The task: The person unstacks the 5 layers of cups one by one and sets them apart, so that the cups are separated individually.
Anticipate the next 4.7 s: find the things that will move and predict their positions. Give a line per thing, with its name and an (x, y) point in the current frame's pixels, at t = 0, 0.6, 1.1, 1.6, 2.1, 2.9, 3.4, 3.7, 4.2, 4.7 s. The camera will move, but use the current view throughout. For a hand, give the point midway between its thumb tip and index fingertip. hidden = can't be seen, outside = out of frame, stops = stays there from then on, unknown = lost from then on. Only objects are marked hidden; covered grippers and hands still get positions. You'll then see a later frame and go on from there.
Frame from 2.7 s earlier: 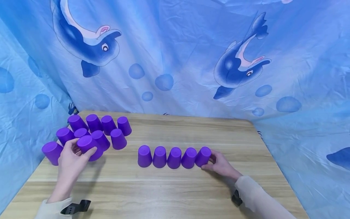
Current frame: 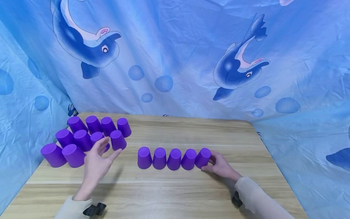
purple plastic cup: (144, 158) (144, 158) (145, 158) (137, 158) (119, 154) (97, 154) (94, 156) stops
left hand: (110, 145) (138, 152) (144, 155) (134, 153) (114, 148) (90, 148) (85, 150) (84, 151) (84, 147) (98, 142)

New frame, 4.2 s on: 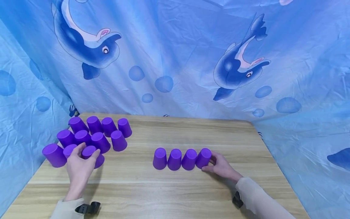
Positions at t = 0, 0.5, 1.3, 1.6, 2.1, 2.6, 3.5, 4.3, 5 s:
purple plastic cup: (160, 158) (160, 158) (160, 158) (160, 158) (160, 158) (158, 158) (132, 158) (113, 159) (110, 158)
left hand: (85, 147) (98, 142) (145, 153) (152, 155) (158, 158) (156, 156) (128, 154) (109, 155) (106, 155)

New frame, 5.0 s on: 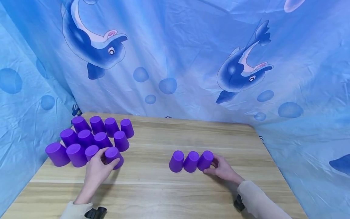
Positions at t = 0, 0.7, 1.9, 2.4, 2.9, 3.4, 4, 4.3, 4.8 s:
purple plastic cup: (177, 161) (177, 161) (177, 161) (177, 161) (177, 161) (177, 161) (164, 148) (157, 140) (149, 134)
left hand: (109, 155) (107, 154) (110, 146) (123, 142) (166, 157) (177, 160) (162, 147) (154, 138) (146, 132)

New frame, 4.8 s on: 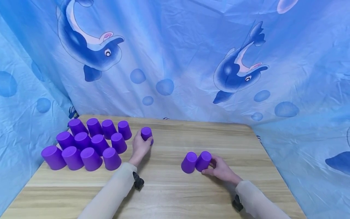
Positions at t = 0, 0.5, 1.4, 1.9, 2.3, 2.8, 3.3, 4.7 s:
purple plastic cup: (147, 136) (142, 131) stops
purple plastic cup: (189, 162) (189, 162) (189, 162) (189, 162) (189, 162) (189, 162) (189, 162) (156, 147)
left hand: (143, 134) (138, 129) (136, 131) (140, 137) (164, 149) (185, 161) (188, 163) (152, 145)

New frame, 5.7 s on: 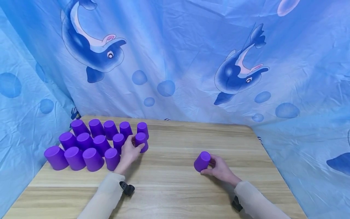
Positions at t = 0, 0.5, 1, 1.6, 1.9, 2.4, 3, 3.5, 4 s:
purple plastic cup: (202, 162) (197, 161) (181, 161) (163, 160) (157, 160) (149, 160) (143, 161) stops
right hand: (199, 166) (193, 166) (178, 166) (160, 165) (154, 164) (145, 165) (138, 166) stops

